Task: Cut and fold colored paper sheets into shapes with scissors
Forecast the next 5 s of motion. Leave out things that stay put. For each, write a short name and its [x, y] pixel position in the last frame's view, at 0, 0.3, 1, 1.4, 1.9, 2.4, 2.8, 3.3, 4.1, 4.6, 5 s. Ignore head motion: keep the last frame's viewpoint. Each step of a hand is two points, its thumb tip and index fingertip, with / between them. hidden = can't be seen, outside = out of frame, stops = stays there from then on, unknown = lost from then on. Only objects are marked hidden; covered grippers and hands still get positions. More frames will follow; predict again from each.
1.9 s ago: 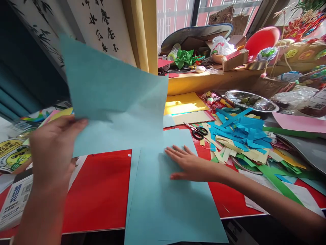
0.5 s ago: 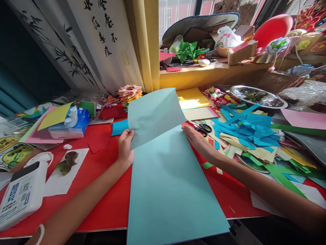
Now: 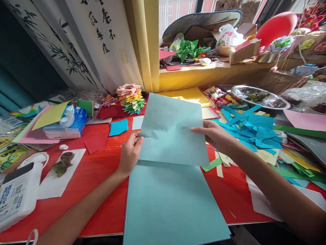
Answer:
light blue square paper sheet: [173, 131] [171, 143] [168, 139] [180, 169] [182, 174] [181, 175] [190, 175] [191, 178] [195, 182] [193, 178] [194, 179]
left hand: [145, 137]/[146, 138] [150, 141]/[149, 142] [143, 155]/[156, 151] [167, 136]/[166, 122] [178, 145]/[173, 120] [179, 141]/[174, 123] [172, 129]/[172, 126] [175, 136]/[172, 130] [180, 141]/[176, 141] [175, 136]/[171, 133] [174, 137]/[173, 132]
right hand: [190, 127]/[186, 125] [187, 137]/[183, 133] [199, 120]/[186, 120] [188, 132]/[182, 128] [193, 130]/[183, 128] [193, 132]/[186, 131] [195, 132]/[188, 131] [191, 138]/[188, 138] [186, 143]/[190, 150] [192, 136]/[193, 146] [194, 134]/[191, 142]

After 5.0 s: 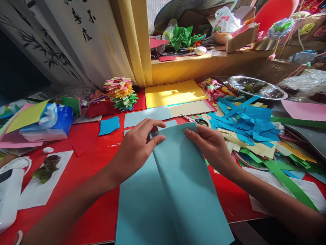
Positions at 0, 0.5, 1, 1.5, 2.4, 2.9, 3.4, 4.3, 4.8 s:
light blue square paper sheet: [187, 182] [192, 181] [193, 181] [188, 195] [194, 179] [188, 174] [179, 169] [178, 110] [176, 98]
left hand: [165, 135]/[164, 129] [164, 133]/[159, 134] [164, 134]/[158, 136] [171, 145]/[166, 149] [161, 129]/[158, 133] [159, 129]/[155, 132] [152, 121]/[150, 125] [161, 130]/[157, 136] [155, 127]/[153, 131]
right hand: [187, 131]/[185, 139] [190, 128]/[187, 133] [190, 126]/[192, 139] [174, 143]/[186, 153] [190, 123]/[192, 132] [183, 123]/[178, 116] [151, 114]/[150, 117] [170, 55]/[170, 60] [177, 44]/[176, 48]

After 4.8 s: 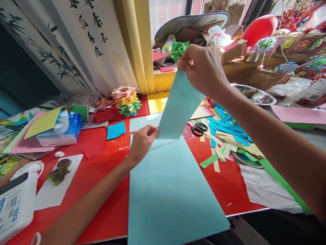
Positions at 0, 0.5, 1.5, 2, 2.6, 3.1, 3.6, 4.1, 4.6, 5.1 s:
light blue square paper sheet: [179, 105] [179, 95] [177, 162] [179, 166] [180, 167] [180, 168] [179, 169] [180, 177] [183, 178] [185, 183]
left hand: [161, 130]/[159, 134] [159, 130]/[165, 136] [163, 132]/[159, 121] [161, 133]/[165, 127] [161, 133]/[165, 126] [161, 133]/[165, 126] [161, 133]/[166, 128] [168, 137]/[171, 134] [167, 136]/[159, 140] [171, 141]/[163, 146]
right hand: [179, 63]/[179, 65] [186, 82]/[185, 87] [178, 134]/[176, 138] [181, 131]/[178, 135] [182, 131]/[183, 139] [181, 133]/[183, 140] [181, 133]/[185, 141] [175, 138]/[183, 145] [177, 137]/[184, 144] [173, 141]/[185, 146]

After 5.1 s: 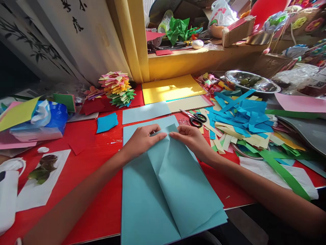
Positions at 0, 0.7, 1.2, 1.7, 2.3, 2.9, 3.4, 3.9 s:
light blue square paper sheet: [182, 178] [183, 181] [187, 172] [182, 166] [177, 164] [175, 166] [174, 165] [176, 167]
left hand: [167, 133]/[158, 139] [166, 135]/[156, 141] [163, 131]/[155, 138] [161, 127]/[153, 132] [158, 126]/[151, 122] [167, 130]/[159, 126] [164, 129]/[160, 129] [161, 127]/[157, 128]
right hand: [170, 133]/[182, 138] [172, 132]/[173, 137] [179, 123]/[178, 129] stops

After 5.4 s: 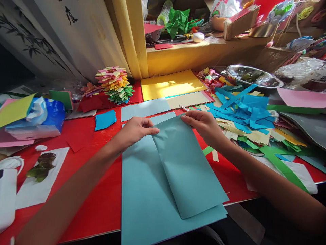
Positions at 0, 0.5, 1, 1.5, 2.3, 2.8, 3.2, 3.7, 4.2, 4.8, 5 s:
light blue square paper sheet: [186, 165] [180, 161] [166, 160] [167, 161] [170, 137] [177, 119] [187, 98] [178, 152] [177, 157] [185, 156] [184, 164]
left hand: [161, 130]/[154, 134] [158, 123]/[152, 127] [150, 121]/[150, 125] [150, 119]/[148, 116] [157, 124]/[148, 121] [159, 129]/[152, 127] [158, 131]/[152, 131] [160, 129]/[155, 116] [165, 134]/[163, 123] stops
right hand: [182, 117]/[180, 124] [183, 114]/[182, 120] [176, 125]/[175, 123] [152, 116]/[151, 119] [160, 93]/[159, 97] [174, 79]/[173, 82] [199, 52]/[197, 55] [167, 195]/[172, 192] [187, 115]/[187, 116] [186, 118]/[184, 110] [181, 127]/[179, 117]

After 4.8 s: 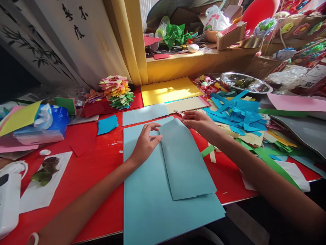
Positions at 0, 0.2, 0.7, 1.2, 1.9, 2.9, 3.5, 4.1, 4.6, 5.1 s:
light blue square paper sheet: [184, 158] [183, 165] [182, 169] [186, 167] [188, 171] [183, 182] [186, 184] [184, 179] [184, 176] [184, 174]
left hand: [161, 135]/[162, 126] [163, 136]/[162, 127] [167, 142]/[166, 131] [167, 144]/[166, 130] [159, 137]/[167, 134] [169, 142]/[170, 133] [169, 145]/[172, 137] [161, 135]/[166, 134] [161, 134]/[163, 133] [163, 136]/[162, 132]
right hand: [184, 122]/[182, 115] [179, 130]/[178, 121] [182, 129]/[179, 125] [180, 129]/[177, 125] [178, 127]/[176, 128] [174, 134]/[172, 140] [174, 134]/[176, 141] [173, 134]/[177, 140] [175, 130]/[178, 138] [174, 131]/[178, 136]

